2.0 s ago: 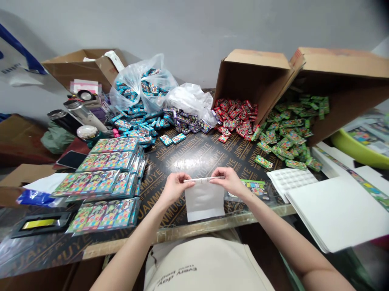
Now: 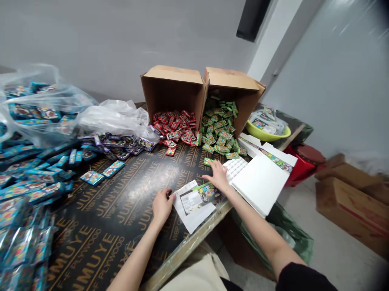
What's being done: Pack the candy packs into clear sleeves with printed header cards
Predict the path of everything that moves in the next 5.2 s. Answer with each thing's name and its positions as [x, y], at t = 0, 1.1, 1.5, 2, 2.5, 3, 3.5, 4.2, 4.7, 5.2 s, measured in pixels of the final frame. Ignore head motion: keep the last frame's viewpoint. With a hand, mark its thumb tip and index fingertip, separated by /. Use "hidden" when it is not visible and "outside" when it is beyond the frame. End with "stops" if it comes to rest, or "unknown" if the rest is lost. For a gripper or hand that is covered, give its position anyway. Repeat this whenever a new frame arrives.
bunch of clear sleeves with printed headers: [267, 122] [267, 122] [267, 122] [267, 122] [267, 122] [267, 122] [268, 120] [270, 117] [268, 115] [296, 118]
handful of green candy packs: [220, 149] [214, 148] [211, 150] [199, 155] stops
left hand: [175, 195]/[173, 192] [166, 200]/[165, 195] [166, 200]/[166, 195] [167, 197]/[167, 193] [233, 170]/[237, 167] [240, 169]/[245, 164] unknown
right hand: [204, 177]/[210, 165] [213, 148]/[217, 145] [216, 141]/[225, 138] [233, 144]/[237, 140] [268, 143]/[275, 140] [262, 126]/[267, 120] unknown

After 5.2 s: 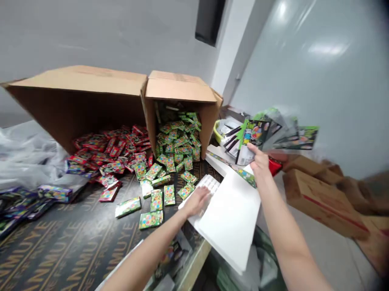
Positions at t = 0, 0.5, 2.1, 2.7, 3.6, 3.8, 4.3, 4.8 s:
bunch of clear sleeves with printed headers: [263, 137] [157, 191] hidden hidden [67, 261] stops
left hand: [213, 196]/[214, 194] [134, 263]/[123, 221] unknown
right hand: [250, 144]/[252, 141] [147, 247]/[146, 221] unknown

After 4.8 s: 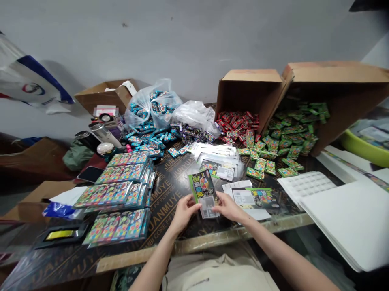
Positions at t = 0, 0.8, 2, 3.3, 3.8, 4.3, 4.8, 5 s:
single clear sleeve with printed header: [205, 194] [201, 210] [197, 215] [175, 186] [176, 196] [172, 204] [181, 202] [184, 203]
blue candy pack: [173, 152] [173, 152] [173, 152] [173, 152] [178, 160] [200, 193] [206, 193] [207, 197]
left hand: [202, 204]/[202, 197] [193, 191]/[196, 191] [193, 207]/[194, 202] [180, 203]/[176, 194] [190, 198]/[187, 185] [196, 186]/[200, 193] [193, 210]/[188, 183] [195, 211]/[190, 182]
right hand: [210, 209]/[207, 196] [209, 185]/[207, 185] [208, 203]/[203, 199] [178, 163]/[180, 150] [179, 162]/[175, 162] [203, 206]/[200, 177] [209, 202]/[202, 181] [208, 208]/[201, 181]

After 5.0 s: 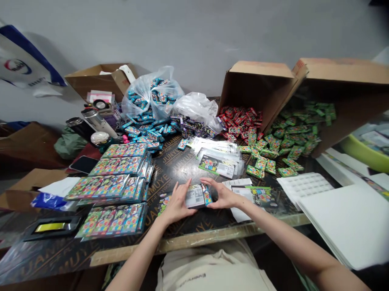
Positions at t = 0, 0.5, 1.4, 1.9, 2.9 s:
purple candy pack: hidden hidden [205, 187] [213, 195] hidden
left hand: [194, 209]/[190, 179] [195, 207]/[194, 180] [203, 187]/[205, 188] [196, 212]/[193, 183] [192, 208]/[194, 185]
right hand: [209, 207]/[202, 179] [209, 146]/[212, 138] [210, 198]/[206, 173] [216, 209]/[213, 182] [229, 131]/[233, 124]

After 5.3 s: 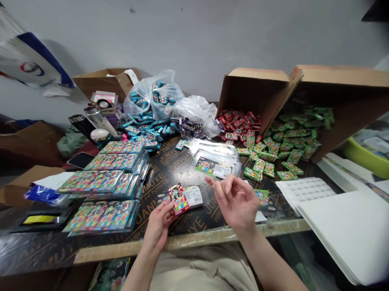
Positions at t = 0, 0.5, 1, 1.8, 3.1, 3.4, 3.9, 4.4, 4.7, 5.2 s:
single clear sleeve with printed header: [184, 199] [184, 199] [184, 199] [184, 199] [184, 199] [182, 202] [194, 198] [193, 199] [192, 197] [185, 200]
red candy pack: [179, 199] [176, 195] [180, 195] [185, 197] [197, 205] [209, 192] [214, 192] [215, 193] [209, 191] hidden
left hand: [174, 203]/[173, 201] [174, 203]/[174, 200] [177, 203]/[176, 198] [182, 205]/[182, 200] [198, 202]/[199, 199] [192, 213]/[192, 183] [196, 207]/[190, 178] [196, 212]/[191, 179] [198, 208]/[191, 177] [194, 205]/[194, 184]

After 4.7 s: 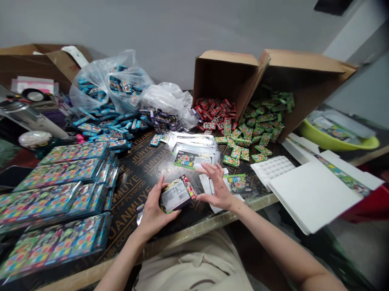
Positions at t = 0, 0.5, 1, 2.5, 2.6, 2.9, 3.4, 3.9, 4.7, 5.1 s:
single clear sleeve with printed header: [170, 198] [165, 201] [153, 211] [159, 194] [160, 195] [162, 199] [165, 201] [175, 207] [182, 208] [183, 205]
green candy pack: [231, 162] [231, 157] [187, 189] [183, 177] [182, 177] [184, 186] [177, 194] [174, 180] [180, 184] [186, 183]
left hand: [179, 207]/[168, 176] [176, 203]/[174, 182] [191, 197]/[189, 204] [168, 208]/[152, 171] [168, 208]/[153, 171] [168, 214]/[156, 175] [170, 215]/[150, 177] [163, 183]/[167, 180] [175, 187]/[174, 189] [177, 190]/[182, 189]
right hand: [196, 206]/[195, 171] [231, 161]/[230, 150] [194, 201]/[193, 167] [194, 193]/[174, 163] [196, 193]/[174, 163] [196, 197]/[170, 169] [187, 212]/[173, 172] [183, 170]/[185, 162] [187, 180]/[186, 181] [213, 169]/[210, 163]

